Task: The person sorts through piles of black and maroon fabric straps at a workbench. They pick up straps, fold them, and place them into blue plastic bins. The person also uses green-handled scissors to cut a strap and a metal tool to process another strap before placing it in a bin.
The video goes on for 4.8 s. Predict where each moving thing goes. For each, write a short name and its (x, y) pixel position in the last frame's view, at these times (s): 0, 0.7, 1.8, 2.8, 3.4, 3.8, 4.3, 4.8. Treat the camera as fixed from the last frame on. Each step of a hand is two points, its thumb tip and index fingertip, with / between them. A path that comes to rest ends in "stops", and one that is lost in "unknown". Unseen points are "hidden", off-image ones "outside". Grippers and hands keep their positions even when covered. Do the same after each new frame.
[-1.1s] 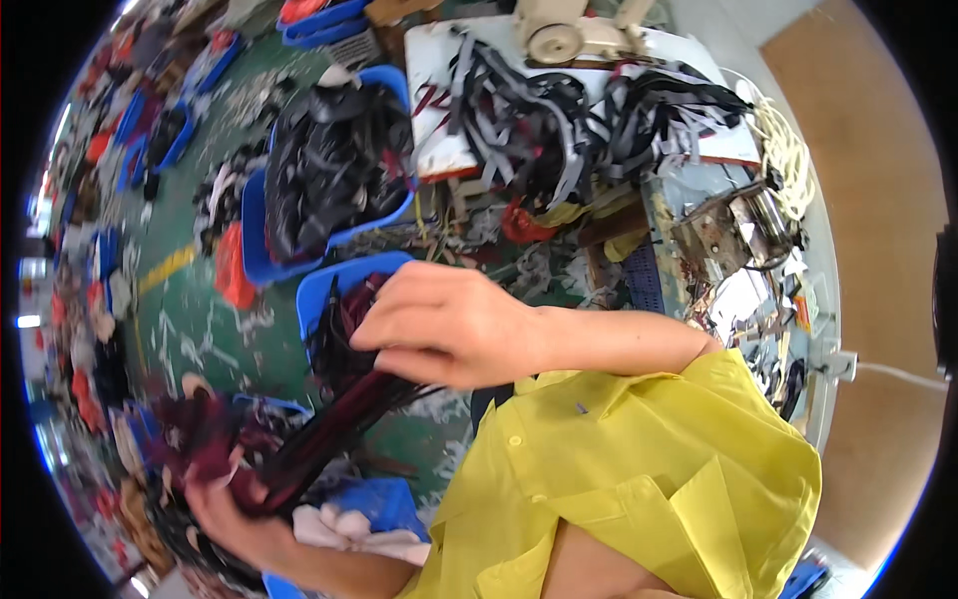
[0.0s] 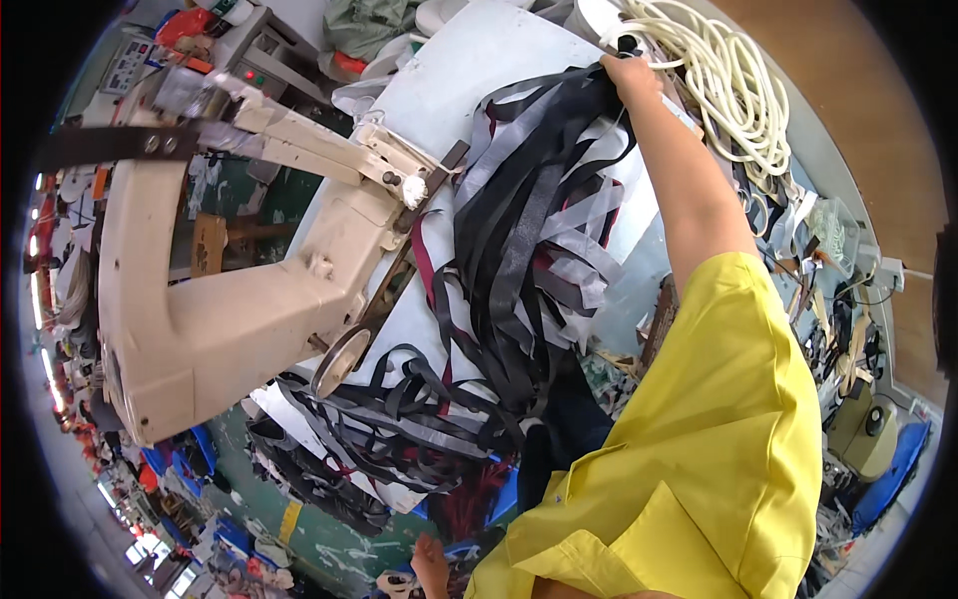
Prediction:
large bundle of black, gray and maroon straps: (527, 225) (514, 390) (399, 579) (330, 589) (269, 598) (335, 596) (365, 595) (531, 580)
bundle of black and gray straps: (397, 431) (397, 431) (397, 431) (377, 398) (412, 508) hidden hidden hidden
small bundle of gray and maroon straps: hidden hidden hidden hidden (305, 501) (372, 479) (391, 527) hidden
white fabric scrap: hidden (655, 185) (500, 300) hidden hidden hidden hidden hidden
left hand: (437, 541)/(430, 538) outside/(166, 540) outside outside outside outside (317, 596)/(315, 578) outside/(369, 589)
right hand: (602, 54)/(629, 67) outside (451, 241)/(431, 199) (276, 385)/(278, 361) outside (325, 442)/(326, 438) (338, 533)/(325, 525) outside

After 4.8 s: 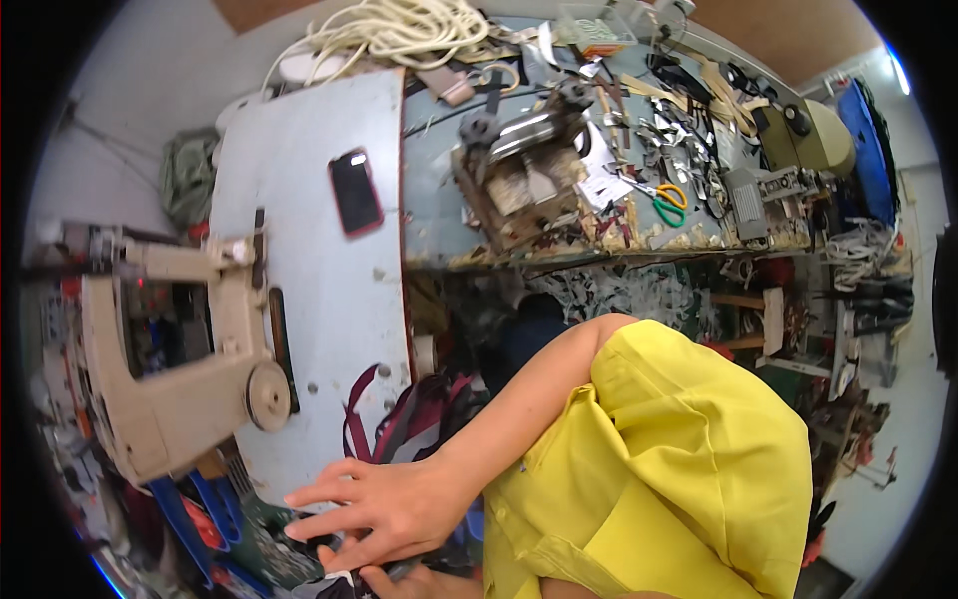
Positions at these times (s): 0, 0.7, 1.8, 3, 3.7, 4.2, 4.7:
large bundle of black, gray and maroon straps: (404, 449) (502, 339) (578, 500) (619, 532) outside outside (726, 591)
rubber band: hidden (467, 82) (624, 383) (518, 524) hidden hidden hidden
left hand: (340, 577)/(334, 558) (457, 484)/(446, 488) (570, 504)/(485, 504) (648, 477)/(600, 557) (598, 594)/(586, 594) unknown
right hand: (376, 566)/(337, 558) (469, 81)/(469, 77) (754, 305)/(400, 346) (447, 534)/(427, 511) (466, 570)/(459, 564) (515, 397)/(507, 390) (595, 449)/(587, 446)

